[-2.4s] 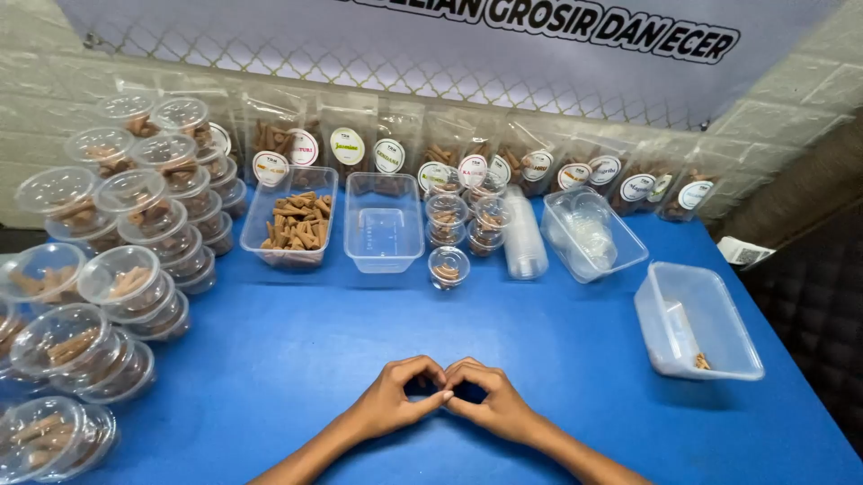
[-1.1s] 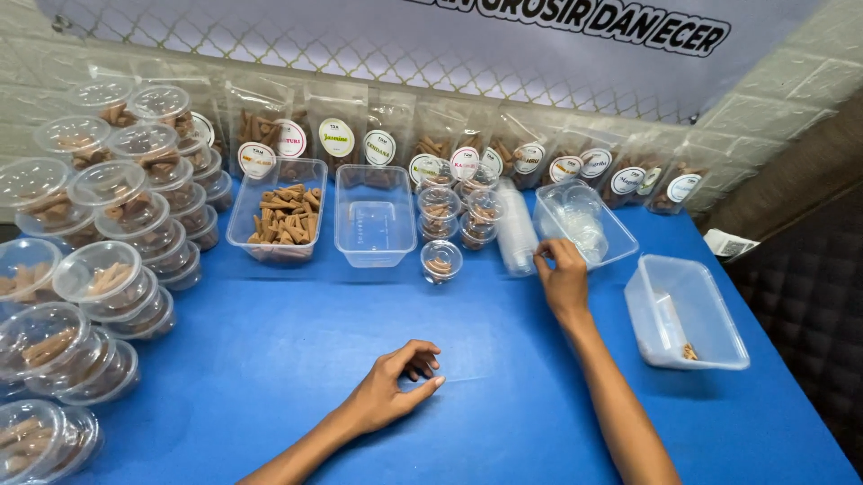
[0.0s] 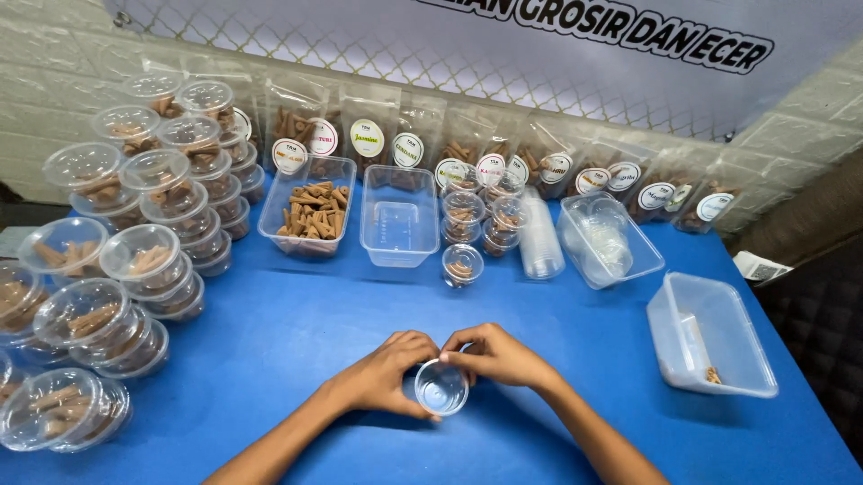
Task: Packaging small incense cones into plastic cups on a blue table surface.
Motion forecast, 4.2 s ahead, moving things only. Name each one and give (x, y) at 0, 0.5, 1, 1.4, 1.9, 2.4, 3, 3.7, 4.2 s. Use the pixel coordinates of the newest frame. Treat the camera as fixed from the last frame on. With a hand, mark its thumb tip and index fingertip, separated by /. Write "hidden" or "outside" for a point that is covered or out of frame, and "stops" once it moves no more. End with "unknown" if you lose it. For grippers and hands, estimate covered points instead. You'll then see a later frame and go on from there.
small clear plastic cup: (441, 387) (430, 385) (391, 351) (384, 349) (381, 348) (391, 356) stops
left hand: (435, 426)/(440, 370) (417, 419)/(437, 363) (383, 384)/(394, 337) (375, 384)/(391, 342) (373, 381)/(389, 342) (377, 384)/(400, 344) (387, 388)/(402, 343) stops
right hand: (440, 360)/(441, 367) (433, 355)/(429, 359) (360, 250)/(359, 247) (337, 198)/(336, 194) (334, 191)/(340, 195) (358, 318)/(345, 310) (395, 366)/(389, 358) (393, 365)/(392, 367) (392, 368)/(389, 371)

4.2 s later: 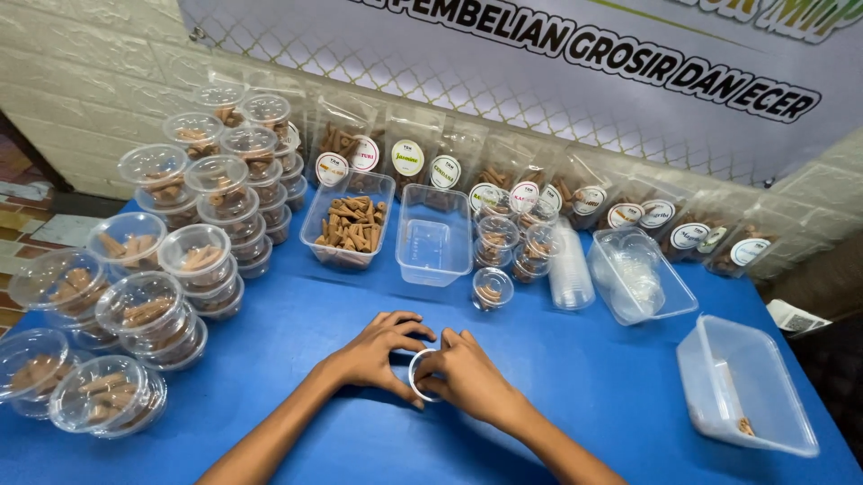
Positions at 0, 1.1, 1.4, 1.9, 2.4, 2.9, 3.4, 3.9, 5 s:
brown incense cone: hidden hidden hidden (356, 215) hidden hidden hidden hidden (432, 365)
right hand: (421, 386)/(418, 389) (352, 229)/(359, 238) (356, 230)/(361, 243) (350, 216)/(357, 221) (416, 343)/(420, 335) (424, 368)/(430, 380) (426, 376)/(436, 387) (426, 374)/(437, 387) (373, 211)/(373, 208)

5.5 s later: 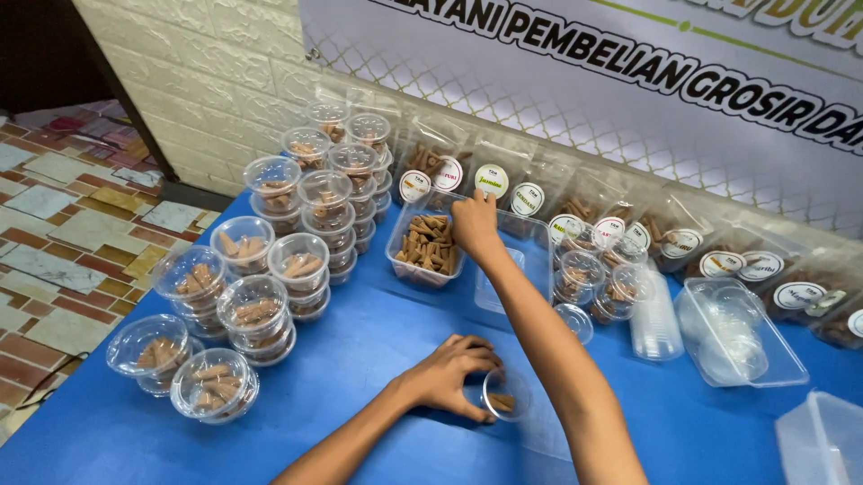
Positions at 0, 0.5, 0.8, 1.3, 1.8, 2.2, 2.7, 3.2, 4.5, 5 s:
brown incense cone: hidden (453, 234) (499, 343) (518, 399) hidden hidden hidden hidden hidden hidden
left hand: (489, 423)/(501, 381) (494, 422)/(505, 383) (497, 428)/(504, 381) (504, 435)/(510, 389) stops
right hand: (462, 223)/(462, 222) (459, 239)/(451, 231) (514, 345)/(503, 338) (534, 409)/(534, 405) (517, 407)/(516, 407) (508, 399)/(506, 397) (517, 409)/(514, 406) (514, 415)/(518, 412) (515, 398)/(515, 412) (510, 403)/(512, 410)

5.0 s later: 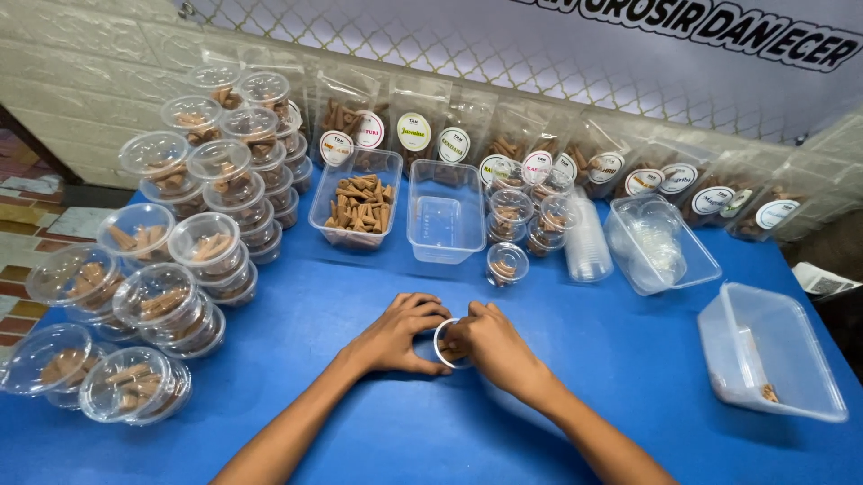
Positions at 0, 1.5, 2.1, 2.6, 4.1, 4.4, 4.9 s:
brown incense cone: hidden hidden (442, 303) (441, 339) (440, 342) hidden hidden
right hand: (450, 345)/(453, 352) (376, 190)/(380, 183) (448, 312)/(462, 304) (443, 351)/(454, 349) (441, 348)/(445, 345) (438, 340)/(435, 332) (364, 210)/(364, 213)

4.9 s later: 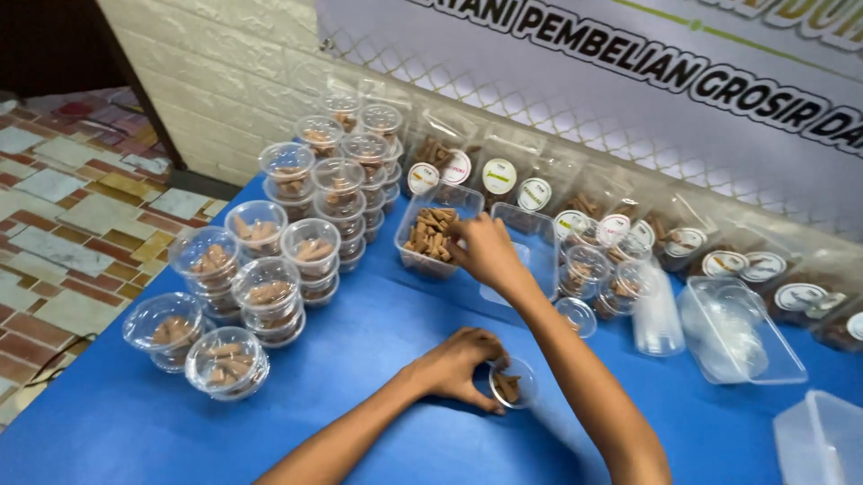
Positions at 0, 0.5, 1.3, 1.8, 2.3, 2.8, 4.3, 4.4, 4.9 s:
small clear plastic cup: (512, 383) (509, 380) (513, 382) (516, 385) (517, 385) (517, 385) (544, 396) (557, 401) (635, 399)
brown incense cone: hidden (413, 239) (512, 359) (524, 375) (514, 384) (508, 384) hidden hidden hidden
left hand: (498, 415)/(505, 366) (494, 415)/(499, 367) (500, 415)/(520, 359) (501, 419)/(510, 366) (503, 417)/(505, 373) (505, 416)/(511, 369) (532, 426)/(524, 384) (543, 430)/(538, 389) (619, 426)/(607, 388)
right hand: (450, 242)/(448, 244) (424, 234)/(424, 233) (516, 366)/(524, 358) (551, 377)/(537, 374) (523, 390)/(527, 385) (505, 389)/(507, 386) (585, 351)/(589, 344) (655, 330)/(658, 329) (782, 347)/(777, 338)

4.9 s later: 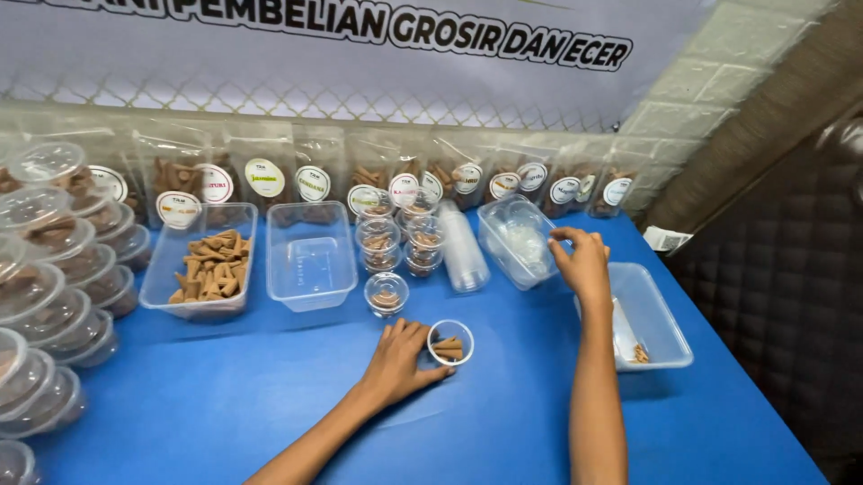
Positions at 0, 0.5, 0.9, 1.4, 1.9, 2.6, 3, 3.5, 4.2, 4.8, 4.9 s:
small clear plastic cup: (450, 344) (449, 341) (449, 343) (450, 342) (448, 342) (416, 382) (377, 428) (373, 435) stops
clear round plastic lid: hidden hidden hidden (537, 222) (534, 235) (460, 270) (376, 393) (368, 376) (373, 384) stops
left hand: (452, 372)/(435, 341) (453, 369)/(435, 339) (452, 370)/(434, 340) (452, 369)/(435, 340) (445, 373)/(434, 339) (416, 417)/(407, 371) (374, 463)/(384, 397) (374, 389)/(371, 397) (362, 388)/(357, 398) (360, 387)/(357, 397) (354, 380)/(352, 387)
right hand: (551, 241)/(548, 235) (504, 235)/(504, 234) (526, 225)/(525, 228) (550, 221)/(557, 211) (545, 231)/(542, 219) (465, 300)/(469, 298) (401, 406)/(402, 408) (385, 402)/(388, 402) (384, 371)/(387, 380) (383, 368)/(390, 391) (384, 371)/(387, 394)

